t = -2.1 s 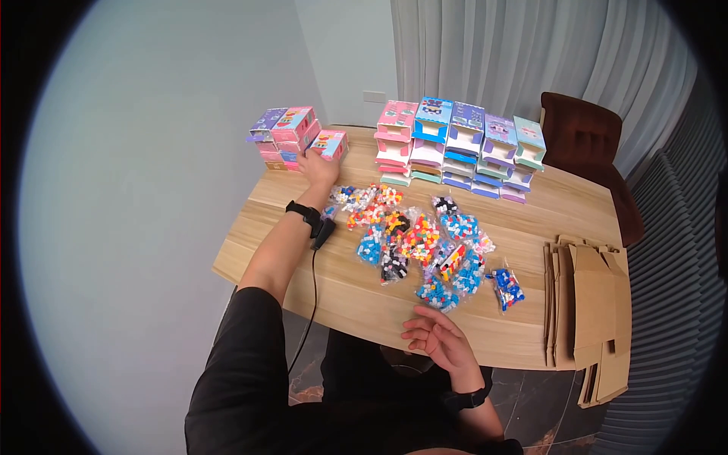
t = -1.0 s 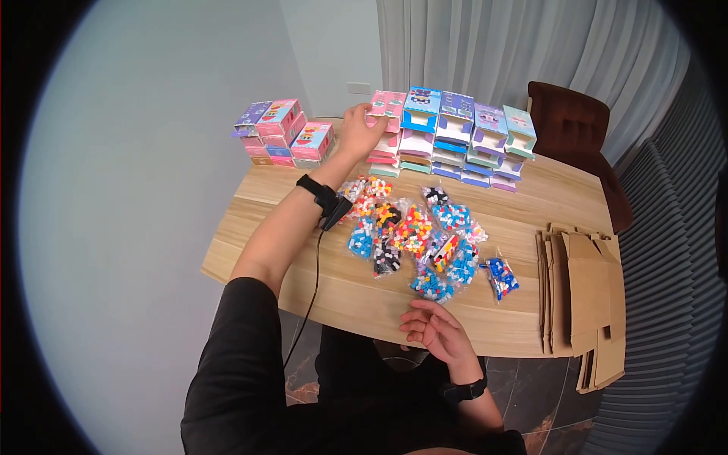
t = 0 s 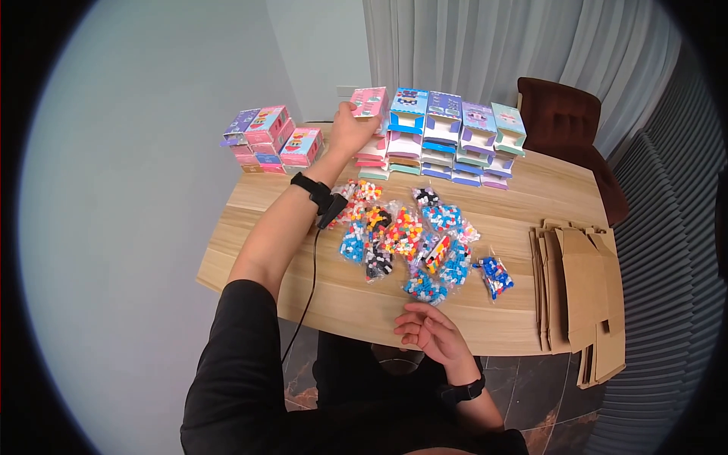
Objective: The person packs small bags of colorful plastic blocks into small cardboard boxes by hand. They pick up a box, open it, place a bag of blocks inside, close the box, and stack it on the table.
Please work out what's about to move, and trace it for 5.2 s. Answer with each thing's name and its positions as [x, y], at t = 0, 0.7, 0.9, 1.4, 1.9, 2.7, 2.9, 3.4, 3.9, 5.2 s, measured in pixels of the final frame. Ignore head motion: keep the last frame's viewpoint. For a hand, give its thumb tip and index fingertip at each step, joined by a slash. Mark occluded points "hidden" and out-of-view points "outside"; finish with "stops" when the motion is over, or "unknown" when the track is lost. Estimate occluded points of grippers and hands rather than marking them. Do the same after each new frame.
pink box with teal prints: [369, 106] [385, 198] [397, 313] [410, 321] [409, 322] [404, 318] [407, 314] [398, 319] [404, 315] [401, 320]
bag of purple and blue blocks: [301, 216] [301, 216] [301, 216] [301, 216] [299, 220] [360, 315] [339, 316] [345, 333] hidden hidden
left hand: [378, 118]/[352, 107] [360, 231]/[358, 192] [360, 335]/[383, 305] [321, 241]/[314, 229] [307, 229]/[288, 224] [343, 333]/[357, 303] [325, 334]/[339, 304] [348, 345]/[364, 318] [345, 319]/[339, 294] [376, 324]/[373, 314]
right hand: [429, 319]/[408, 307] [435, 314]/[410, 303] [448, 312]/[413, 303] [441, 309]/[411, 300] [437, 308]/[411, 294] [435, 309]/[413, 295] [437, 309]/[414, 295] [428, 312]/[410, 294] stops

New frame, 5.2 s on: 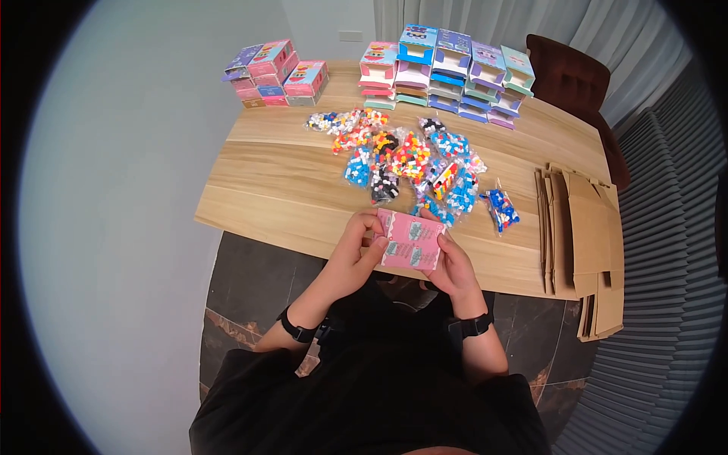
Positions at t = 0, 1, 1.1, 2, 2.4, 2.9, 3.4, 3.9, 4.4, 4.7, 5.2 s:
pink box with teal prints: [409, 241] [319, 108] [309, 92] [305, 65] stops
pink and blue box with red-hatted character: [379, 61] [379, 61] [379, 61] [379, 61] [379, 61] [379, 61] [379, 61] [380, 59] [371, 65] [337, 84] [394, 267]
left hand: [384, 243]/[382, 232] [310, 130]/[294, 107] [303, 108]/[286, 94] [315, 71]/[289, 67] [316, 76]/[294, 68] [311, 78]/[298, 68] [306, 79]/[296, 69] [375, 80]/[359, 58] [353, 62]/[347, 58] [303, 89]/[305, 82] [362, 253]/[369, 242]
right hand: [440, 235]/[422, 215] [440, 238]/[419, 220] [440, 239]/[418, 221] [436, 243]/[411, 229] [437, 244]/[412, 231] [438, 245]/[414, 232] [437, 244]/[414, 233] [437, 245]/[416, 234] [436, 244]/[413, 236] [435, 244]/[415, 235] [432, 256]/[408, 233]

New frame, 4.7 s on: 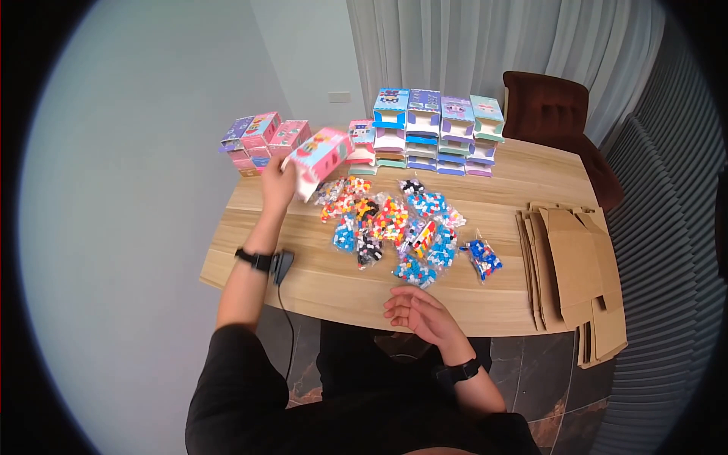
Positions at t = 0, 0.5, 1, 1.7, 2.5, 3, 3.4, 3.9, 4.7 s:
pink and blue box with red-hatted character: [320, 157] [377, 323] [394, 325] [399, 316] stops
bag of black, white and lilac blocks: [369, 249] [369, 249] [369, 249] [371, 253] [368, 259] [359, 255] [332, 256] [346, 314] [373, 312]
left hand: [289, 164]/[291, 157] [345, 312]/[350, 302] [343, 315]/[355, 303] [364, 277]/[368, 254] [355, 281]/[360, 260] [340, 271]/[345, 256] [304, 272]/[309, 257] [311, 313]/[330, 308] [348, 309]/[367, 294]
right hand: [414, 299]/[395, 293] [410, 311]/[389, 291] [410, 306]/[394, 288] [417, 297]/[399, 283] [420, 289]/[400, 280] stops

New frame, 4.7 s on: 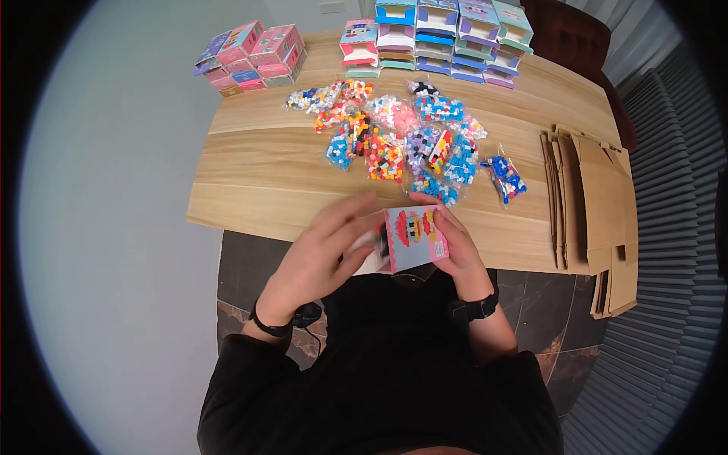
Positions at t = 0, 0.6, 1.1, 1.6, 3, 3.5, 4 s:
pink and blue box with red-hatted character: [413, 238] [409, 239] [408, 234] [408, 234] [251, 33] [263, 27] [270, 27]
left hand: [352, 242]/[376, 223] [369, 238]/[369, 208] [368, 227]/[368, 202] [374, 225]/[373, 197] [253, 48]/[232, 47] [265, 36]/[241, 29] [273, 36]/[245, 35]
right hand: [439, 209]/[414, 197] [439, 212]/[417, 197] [437, 211]/[417, 197] [435, 214]/[416, 199] [352, 255]/[342, 263] [354, 258]/[349, 268] [353, 259]/[342, 266]

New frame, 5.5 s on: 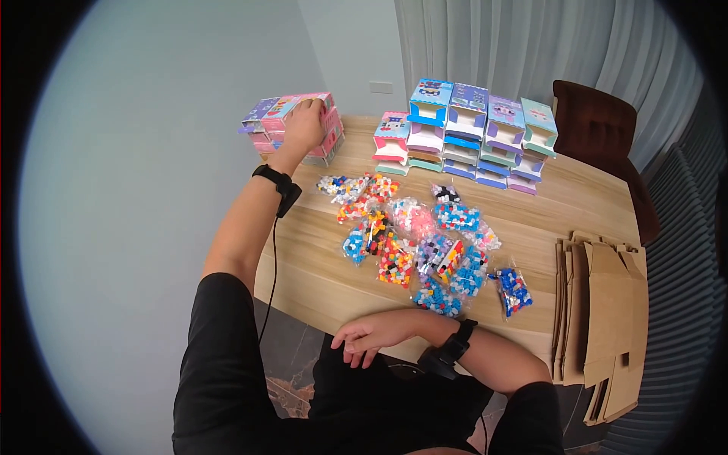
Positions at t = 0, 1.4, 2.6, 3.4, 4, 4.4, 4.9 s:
pink and blue Hello Kitty box: [391, 133] [333, 175] [483, 217] [482, 219] [468, 229] [462, 226] [459, 228]
bag of red, yellow and white blocks: [395, 260] [395, 260] [394, 268] [382, 191] [411, 196] [409, 206] [449, 223]
left hand: [319, 117]/[320, 105] [303, 179]/[308, 168] [397, 262]/[413, 238] [367, 188]/[360, 175] [391, 191]/[374, 182] [392, 199]/[375, 191] [400, 188]/[403, 168]
right hand: [348, 347]/[336, 348] [343, 332]/[331, 336] [512, 222]/[489, 210] [507, 226]/[483, 213] [486, 240]/[475, 213] [481, 241]/[468, 214] [483, 241]/[463, 217]

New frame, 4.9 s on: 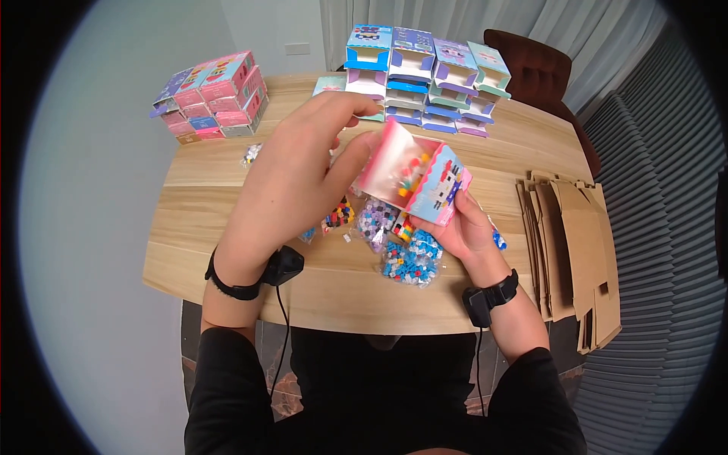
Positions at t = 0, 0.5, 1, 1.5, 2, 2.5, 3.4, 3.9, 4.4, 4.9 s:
pink and blue Hello Kitty box: [427, 179] [426, 182] [427, 182] [426, 183] [434, 179] [421, 199] [290, 97] [285, 113] stops
left hand: [372, 135]/[373, 109] [394, 178]/[382, 162] [394, 185]/[394, 163] [396, 221]/[417, 174] [407, 225]/[421, 172] [388, 236]/[397, 198] [298, 114]/[272, 101] [273, 125]/[266, 111] [274, 133]/[288, 120] [269, 138]/[275, 117]
right hand: [462, 190]/[430, 166] [451, 201]/[424, 166] [452, 202]/[424, 169] [460, 196]/[426, 177] [471, 189]/[428, 177] [468, 201]/[424, 179] [456, 193]/[423, 190] [451, 197]/[421, 191] stops

